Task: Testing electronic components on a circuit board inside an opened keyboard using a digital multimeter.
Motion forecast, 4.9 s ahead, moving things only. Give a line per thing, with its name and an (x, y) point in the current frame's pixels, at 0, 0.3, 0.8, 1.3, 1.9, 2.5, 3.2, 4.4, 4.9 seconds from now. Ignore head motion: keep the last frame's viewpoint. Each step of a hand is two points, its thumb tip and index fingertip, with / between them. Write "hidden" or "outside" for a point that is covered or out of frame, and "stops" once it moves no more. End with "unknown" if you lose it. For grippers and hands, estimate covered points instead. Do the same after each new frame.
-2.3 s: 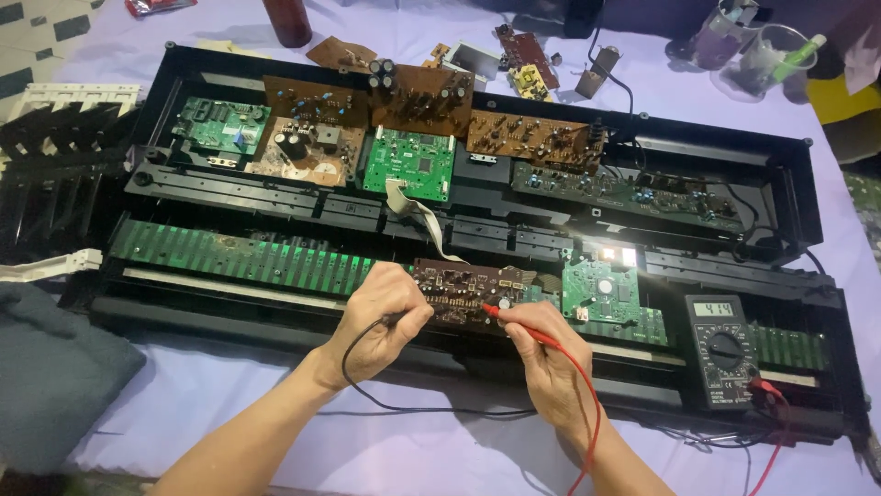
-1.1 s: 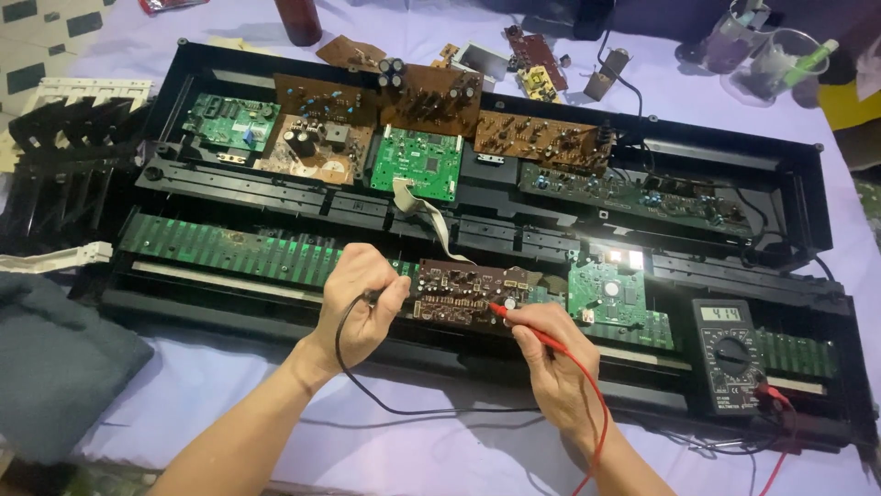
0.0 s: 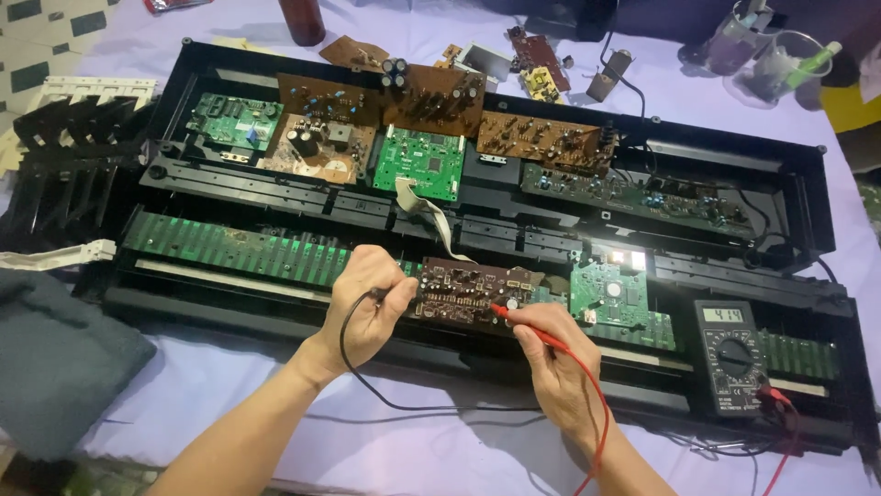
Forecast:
black multimeter probe: (380, 295) (381, 295) (387, 301) (384, 295) (388, 303) (387, 301) (386, 301) (392, 303) (395, 305)
left hand: (410, 282)/(393, 307) (410, 282)/(393, 308) (419, 286)/(395, 313) (413, 281)/(397, 306) (421, 288)/(400, 311) (417, 283)/(399, 309) (418, 287)/(402, 312) (424, 291)/(408, 313) (428, 295)/(414, 312)

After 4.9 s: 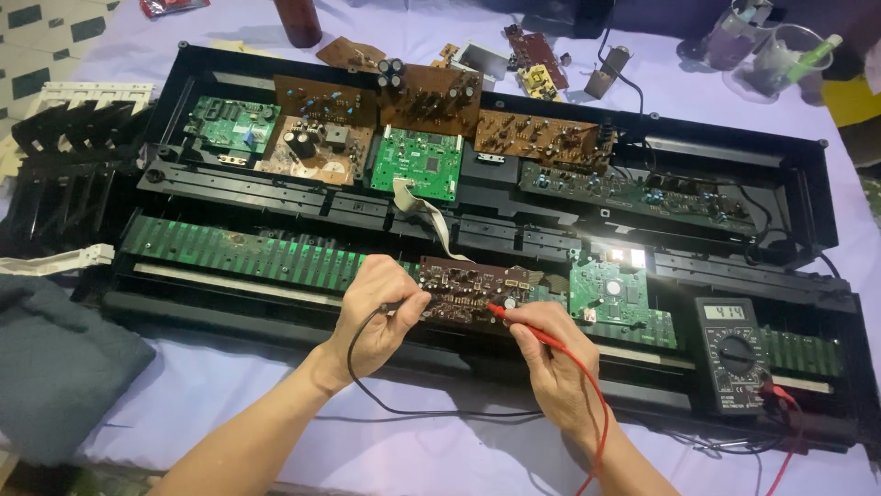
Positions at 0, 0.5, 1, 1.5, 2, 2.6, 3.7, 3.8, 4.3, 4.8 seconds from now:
black multimeter probe: (392, 306) (391, 305) (400, 319) (393, 318) (399, 318) (402, 322) (399, 317) (400, 318) (404, 320) (407, 323)
left hand: (425, 296)/(412, 313) (425, 294)/(410, 314) (436, 308)/(417, 325) (430, 305)/(418, 323) (436, 307)/(426, 320) (438, 308)/(424, 323) (434, 309)/(422, 327) (437, 309)/(424, 327) (441, 310)/(424, 327) (445, 317)/(438, 325)

